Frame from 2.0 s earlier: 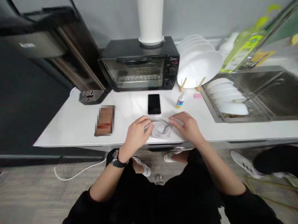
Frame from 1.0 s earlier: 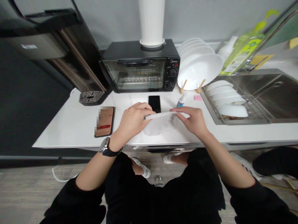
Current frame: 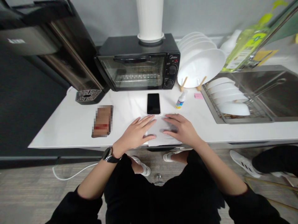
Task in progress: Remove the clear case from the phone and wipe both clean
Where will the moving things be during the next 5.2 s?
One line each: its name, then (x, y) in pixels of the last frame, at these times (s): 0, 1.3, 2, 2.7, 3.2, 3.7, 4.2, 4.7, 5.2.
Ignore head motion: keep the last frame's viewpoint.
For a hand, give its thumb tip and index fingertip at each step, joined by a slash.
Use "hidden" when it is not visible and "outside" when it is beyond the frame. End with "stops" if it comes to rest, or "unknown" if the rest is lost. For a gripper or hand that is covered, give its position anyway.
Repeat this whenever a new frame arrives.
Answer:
small white spray bottle: (181, 100) (199, 138) hidden hidden (169, 139) (186, 143) (188, 114) (189, 91) (189, 91)
black-screened smartphone: (153, 103) (153, 103) (153, 103) (153, 103) (153, 103) (153, 103) (153, 103) (156, 101) (158, 96)
clear phone case: (153, 104) (153, 104) (153, 104) (153, 104) (153, 104) (153, 104) (153, 104) (156, 101) (158, 97)
left hand: (155, 138)/(157, 121) (137, 131)/(140, 135) (145, 130)/(151, 131) (142, 127)/(144, 131) (159, 142)/(159, 136) (177, 153)/(174, 136) (151, 116)/(147, 107) (163, 106)/(151, 96) (154, 107)/(156, 91)
right hand: (164, 133)/(164, 121) (195, 141)/(188, 128) (170, 126)/(161, 118) (173, 122)/(163, 116) (172, 143)/(164, 130) (179, 144)/(175, 133) unknown

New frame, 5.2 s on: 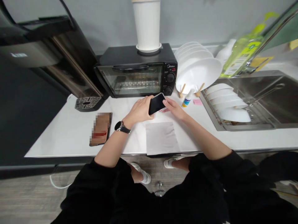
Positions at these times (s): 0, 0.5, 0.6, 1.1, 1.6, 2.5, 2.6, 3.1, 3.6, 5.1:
black-screened smartphone: (157, 103) (157, 104) (157, 104) (157, 108) (160, 108) (158, 106) (159, 104) (160, 102) hidden (149, 110)
clear phone case: (157, 104) (158, 106) (158, 105) (158, 109) (160, 110) (159, 107) (159, 106) (163, 104) (163, 103) (161, 107)
left hand: (153, 114)/(155, 98) (155, 114)/(155, 98) (156, 115)/(155, 98) (153, 114)/(158, 101) (155, 115)/(160, 102) (160, 117)/(159, 97) (160, 115)/(159, 96) (163, 113)/(157, 94) unknown
right hand: (162, 102)/(158, 102) (164, 107)/(158, 108) (165, 107)/(158, 109) (167, 97)/(164, 107) (169, 95)/(164, 107) unknown

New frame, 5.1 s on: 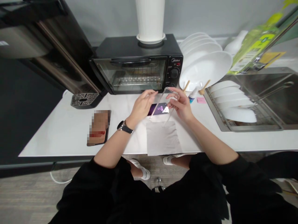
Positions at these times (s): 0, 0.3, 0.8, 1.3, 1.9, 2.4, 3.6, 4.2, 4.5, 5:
gray cleaning cloth: (163, 138) (163, 138) (171, 133) (162, 109) (155, 123) (164, 104) (155, 118) (169, 105) (163, 105) (154, 123)
clear phone case: (162, 106) (161, 107) (159, 110) (156, 111) (157, 106) (159, 116) (158, 106) (160, 112) (159, 115) (159, 107)
left hand: (155, 98)/(161, 94) (156, 95)/(167, 94) (155, 96)/(165, 93) (152, 97)/(165, 95) (150, 95)/(159, 89) (157, 100)/(168, 100) (152, 98)/(161, 93) (155, 100)/(165, 95) (158, 102)/(167, 100) (152, 98)/(160, 93)
right hand: (169, 100)/(168, 89) (169, 109)/(174, 92) (182, 129)/(181, 129) (163, 108)/(159, 102) (156, 124)/(151, 124) (163, 100)/(160, 98) (152, 115)/(149, 115) (169, 101)/(165, 101) (161, 100)/(158, 99) (153, 123)/(149, 123)

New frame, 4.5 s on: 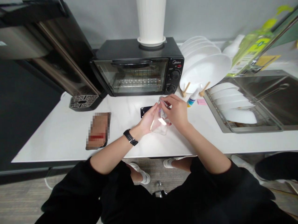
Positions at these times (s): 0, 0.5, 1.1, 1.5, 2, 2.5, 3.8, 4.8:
gray cleaning cloth: (164, 106) (155, 125) (171, 110) (165, 107) (159, 129) (170, 109) (169, 110) (162, 127)
clear phone case: (161, 117) (160, 109) (162, 115) (161, 118) (162, 111) (161, 115) (161, 115) (161, 111)
left hand: (159, 104)/(168, 102) (153, 99)/(161, 95) (158, 101)/(167, 98) (159, 104)/(168, 105) (156, 100)/(164, 96) (159, 103)/(169, 101) (158, 102)/(168, 99) (156, 99)/(164, 95)
right hand: (162, 102)/(159, 101) (155, 125)/(150, 125) (170, 105)/(167, 106) (163, 103)/(159, 103) (160, 129)/(156, 130) (171, 103)/(167, 104) (171, 105)/(169, 106) (163, 125)/(161, 126)

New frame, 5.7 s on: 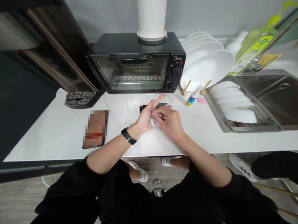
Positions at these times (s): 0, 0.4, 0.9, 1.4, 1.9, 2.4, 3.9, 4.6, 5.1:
gray cleaning cloth: (155, 118) (164, 124) (162, 106) (157, 128) (166, 121) (165, 107) (167, 107) (154, 129) (158, 131)
clear phone case: (160, 106) (160, 108) (161, 118) (159, 107) (159, 109) (162, 119) (161, 119) (163, 115) (165, 115)
left hand: (155, 99)/(164, 95) (153, 97)/(161, 93) (159, 102)/(170, 103) (152, 97)/(160, 92) (153, 98)/(162, 93) (161, 104)/(171, 103) (161, 103)/(171, 105) (161, 103)/(169, 101) (163, 103)/(170, 102)
right hand: (154, 113)/(151, 114) (163, 121)/(161, 122) (164, 99)/(162, 100) (155, 125)/(153, 126) (165, 116)/(164, 118) (165, 101)/(163, 102) (168, 102)/(165, 102) (156, 130)/(151, 128) (163, 133)/(158, 132)

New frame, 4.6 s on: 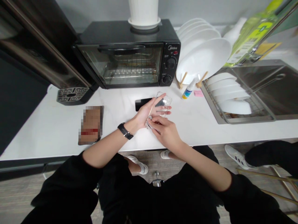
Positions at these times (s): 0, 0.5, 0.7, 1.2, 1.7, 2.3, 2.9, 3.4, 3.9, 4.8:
gray cleaning cloth: (149, 123) (154, 125) (161, 120) (161, 106) (155, 126) (175, 123) (178, 116) (154, 133) (172, 112) (176, 110)
clear phone case: (159, 109) (160, 109) (159, 111) (158, 115) (161, 110) (163, 118) stops
left hand: (156, 97)/(165, 95) (158, 97)/(166, 95) (157, 97)/(167, 96) (157, 100)/(169, 103) (162, 100)/(169, 101) (154, 129)/(161, 115) (158, 129)/(163, 119) (152, 129)/(159, 118) stops
right hand: (152, 124)/(147, 122) (159, 127)/(155, 126) (166, 118)/(162, 118) (161, 105)/(157, 102) (157, 127)/(151, 126) (176, 121)/(174, 119) (181, 115)/(175, 110) (161, 135)/(151, 131) (174, 111)/(167, 107) (178, 109)/(171, 106)

